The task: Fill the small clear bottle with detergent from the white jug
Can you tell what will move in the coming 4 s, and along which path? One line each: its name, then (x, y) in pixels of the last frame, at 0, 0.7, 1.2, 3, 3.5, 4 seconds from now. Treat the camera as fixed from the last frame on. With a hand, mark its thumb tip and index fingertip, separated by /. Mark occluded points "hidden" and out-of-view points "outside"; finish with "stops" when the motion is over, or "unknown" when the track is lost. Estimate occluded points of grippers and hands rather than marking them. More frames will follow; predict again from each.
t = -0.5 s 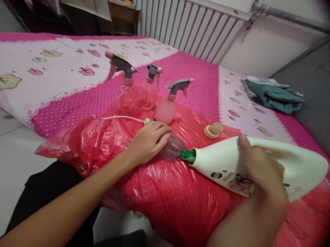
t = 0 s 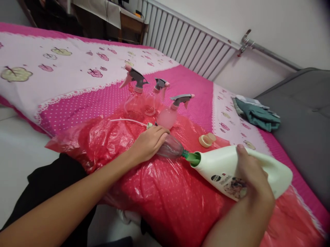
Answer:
white detergent jug: (238, 172) (241, 174) (255, 177) hidden (248, 179) (277, 178)
left hand: (167, 134)/(170, 135) (175, 148)/(171, 135) (173, 161)/(177, 135) (173, 165)/(177, 137) (173, 167)/(177, 138) (175, 168)/(180, 139)
right hand: (240, 145)/(237, 156) (248, 149)/(243, 162) (270, 153)/(260, 167) unknown

